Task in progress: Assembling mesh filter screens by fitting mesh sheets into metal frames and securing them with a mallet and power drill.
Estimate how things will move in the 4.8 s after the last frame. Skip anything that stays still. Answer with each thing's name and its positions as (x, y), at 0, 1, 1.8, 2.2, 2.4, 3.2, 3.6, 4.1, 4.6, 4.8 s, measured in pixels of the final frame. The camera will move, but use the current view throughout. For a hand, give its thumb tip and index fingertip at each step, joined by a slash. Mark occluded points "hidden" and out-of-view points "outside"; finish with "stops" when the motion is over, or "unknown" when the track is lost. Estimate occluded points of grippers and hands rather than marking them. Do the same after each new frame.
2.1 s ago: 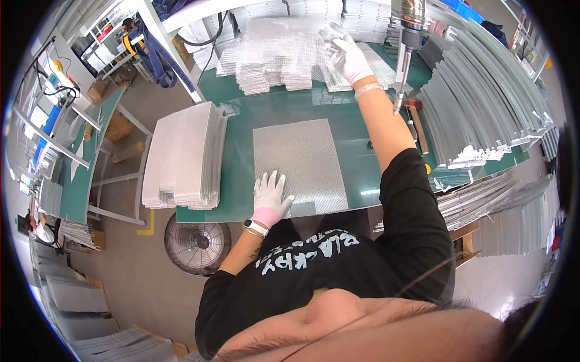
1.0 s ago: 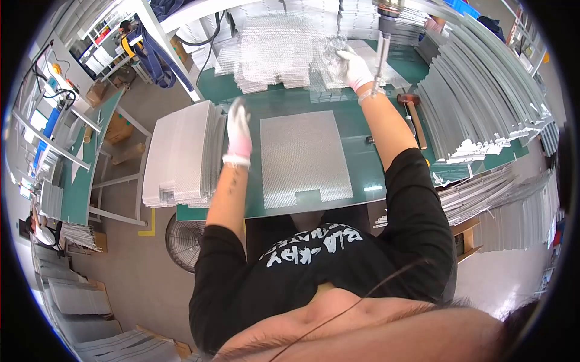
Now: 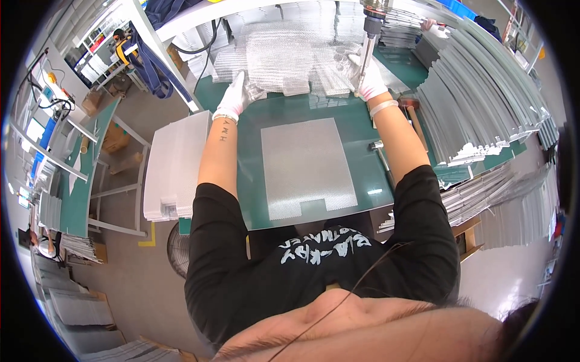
silver mesh sheet: (297, 60) (299, 162) (302, 164) (300, 163) (299, 161) (307, 158) (307, 158) (307, 158) hidden hidden
shiny silver mesh sheet: hidden hidden hidden hidden hidden (359, 64) (282, 109) (298, 169) (301, 162) (300, 162)
left hand: (241, 73)/(250, 74) (256, 195)/(240, 173) (277, 190)/(256, 167) (277, 192)/(256, 170) (278, 193)/(256, 171) (283, 188)/(268, 165) (303, 185)/(291, 160) (282, 219)/(263, 196) (285, 194)/(269, 175) (285, 195)/(269, 174)
right hand: (346, 58)/(346, 54) (355, 171)/(359, 143) (333, 182)/(341, 153) (333, 184)/(340, 154) (333, 184)/(339, 155) (382, 68)/(399, 64) (320, 197)/(344, 152) (347, 200)/(351, 174) (338, 181)/(343, 160) (338, 184)/(344, 163)

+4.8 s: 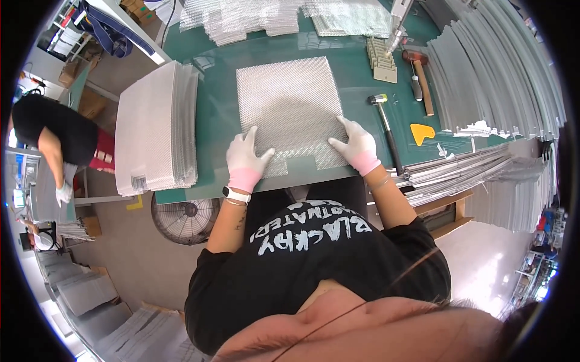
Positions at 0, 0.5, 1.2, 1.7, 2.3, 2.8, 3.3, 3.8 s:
shiny silver mesh sheet: (290, 112) (293, 118) (298, 129) (298, 135) (297, 136) (293, 136) (285, 135) (288, 134)
olive latch plate: (385, 74) (385, 74) (384, 74) (313, 195) (314, 194) (315, 189) (310, 186) (311, 182)
left hand: (271, 150)/(254, 126) (270, 154)/(259, 117) (280, 185)/(290, 187) (287, 193)/(295, 193) (292, 200)/(298, 190) (299, 192)/(304, 192) (304, 187)/(310, 189) (299, 195)/(310, 189)
right hand: (333, 140)/(341, 118) (369, 89)/(374, 72) (377, 89)/(385, 80) (319, 196)/(309, 193) (319, 194)/(309, 192) (314, 191)/(309, 191) (328, 174)/(321, 184) (330, 175)/(323, 180)

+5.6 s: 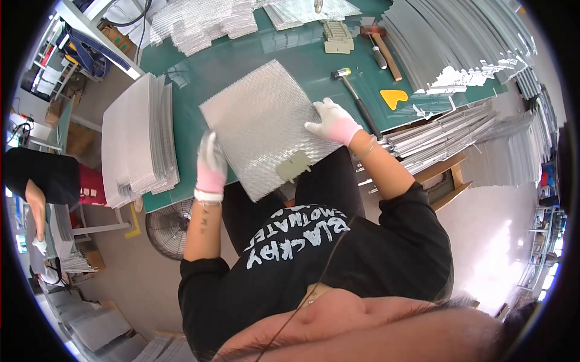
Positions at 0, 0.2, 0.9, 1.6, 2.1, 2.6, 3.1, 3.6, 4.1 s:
shiny silver mesh sheet: (269, 127) (270, 121) (264, 93) stops
olive latch plate: (293, 166) (282, 163) (271, 130) stops
metal frame strip: hidden hidden hidden (415, 147) (304, 154) (252, 213) (269, 221) (297, 234) (329, 169)
left hand: (216, 144)/(214, 133) (225, 134)/(213, 115) (277, 154)/(276, 129) (290, 193)/(295, 184) (259, 163)/(277, 159) (120, 232)/(140, 226) (175, 185)/(193, 188) (234, 190)/(247, 196) (240, 114)/(214, 101)
right hand: (309, 123)/(318, 103) (314, 129)/(321, 111) (380, 165)/(375, 159) (393, 152)/(389, 148) (337, 182)/(331, 177) (368, 167)/(363, 172) (406, 156)/(397, 158) (365, 40)/(359, 49) (305, 81)/(314, 72)

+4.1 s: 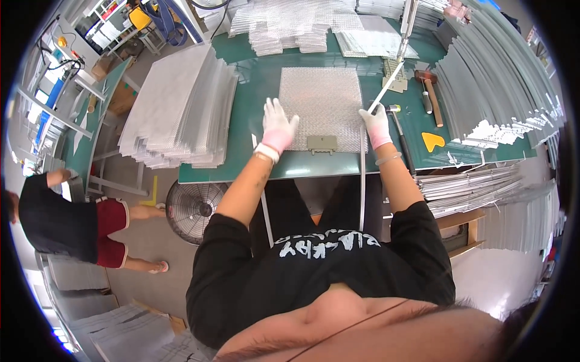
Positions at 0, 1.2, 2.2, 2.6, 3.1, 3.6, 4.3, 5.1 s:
shiny silver mesh sheet: (322, 107) (307, 112) (302, 101) (308, 105) (313, 111) (309, 94) (287, 108) outside
olive latch plate: (322, 143) (297, 144) (297, 130) (303, 139) (314, 142) (315, 143) (293, 184) (329, 78)
metal frame strip: (362, 195) (355, 176) (352, 162) (362, 177) (368, 183) (374, 186) (377, 210) (324, 151)
left hand: (299, 121)/(279, 103) (323, 169)/(338, 181) (337, 124)/(340, 122) (347, 135)/(354, 133) (261, 138)/(266, 130) (267, 151)/(261, 136) (222, 206)/(213, 185) (258, 81)/(253, 66)
right hand: (362, 110)/(371, 103) (348, 172)/(351, 155) (355, 179)/(356, 161) (357, 139)/(356, 131) (356, 134)/(358, 135) (363, 134)/(362, 133) (366, 170)/(361, 152) (394, 78)/(397, 75)

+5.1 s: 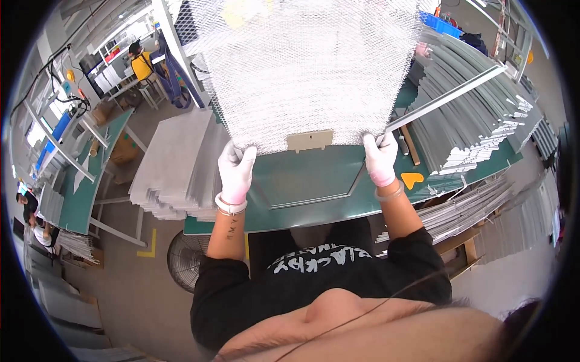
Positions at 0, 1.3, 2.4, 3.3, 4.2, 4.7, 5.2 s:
shiny silver mesh sheet: (308, 72) (311, 106) (313, 158) (318, 178) (318, 158) (307, 153) (314, 152)
olive latch plate: (310, 140) (315, 170) (312, 198) hidden hidden (312, 193) (313, 181)
metal frame strip: (310, 202) (309, 194) (312, 199) (319, 172) (321, 172) (312, 191) (315, 174)
left hand: (252, 148)/(248, 135) (259, 147)/(253, 133) (268, 190)/(261, 180) (264, 204)/(271, 197) (257, 170)/(255, 154) (252, 134)/(245, 125) (255, 152)/(251, 144)
right hand: (363, 132)/(365, 129) (373, 126)/(372, 121) (355, 172)/(355, 163) (388, 169)/(382, 164) (372, 150)/(373, 146) (336, 196)/(361, 167) (363, 126)/(372, 131)

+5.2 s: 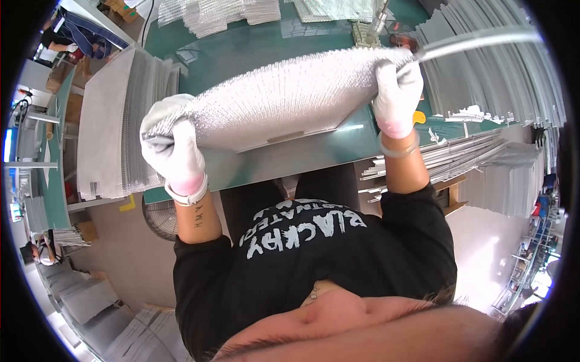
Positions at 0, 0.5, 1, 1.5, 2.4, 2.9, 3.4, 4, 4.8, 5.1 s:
shiny silver mesh sheet: (285, 100) (283, 100) (272, 118) (259, 131) (256, 122) (278, 106) (280, 100) (275, 95) (191, 104) (232, 87)
olive latch plate: (285, 137) (290, 143) (286, 155) (267, 169) (267, 165) (284, 146) (286, 140) (283, 137) hidden hidden
metal frame strip: (288, 141) (292, 148) (288, 161) (268, 174) (268, 170) (287, 59) (277, 55) (281, 45) (187, 90) (243, 60)
yellow plastic scraper: (419, 118) (419, 118) (419, 118) (419, 118) (419, 118) (419, 118) (411, 143) (315, 126) (413, 122) (413, 122)
black-handled mallet: (380, 123) (380, 123) (380, 123) (380, 123) (380, 123) (380, 123) (380, 123) (380, 123) (376, 116) (412, 111)
left hand: (187, 116)/(177, 106) (189, 114)/(181, 104) (194, 112)/(182, 96) (202, 103)/(144, 91) (181, 97)/(150, 84) (155, 108)/(136, 92) (148, 110)/(132, 95) (159, 100)/(144, 85) (339, 95)/(372, 87) (349, 86)/(352, 65)
right hand: (371, 56)/(384, 67) (382, 69)/(376, 34) (325, 78)/(283, 56) (286, 91)/(230, 76) (282, 78)/(214, 66) (419, 84)/(416, 71) (416, 152)/(414, 136) (336, 133)/(334, 131) (377, 132)/(385, 114) (421, 149)/(423, 118)

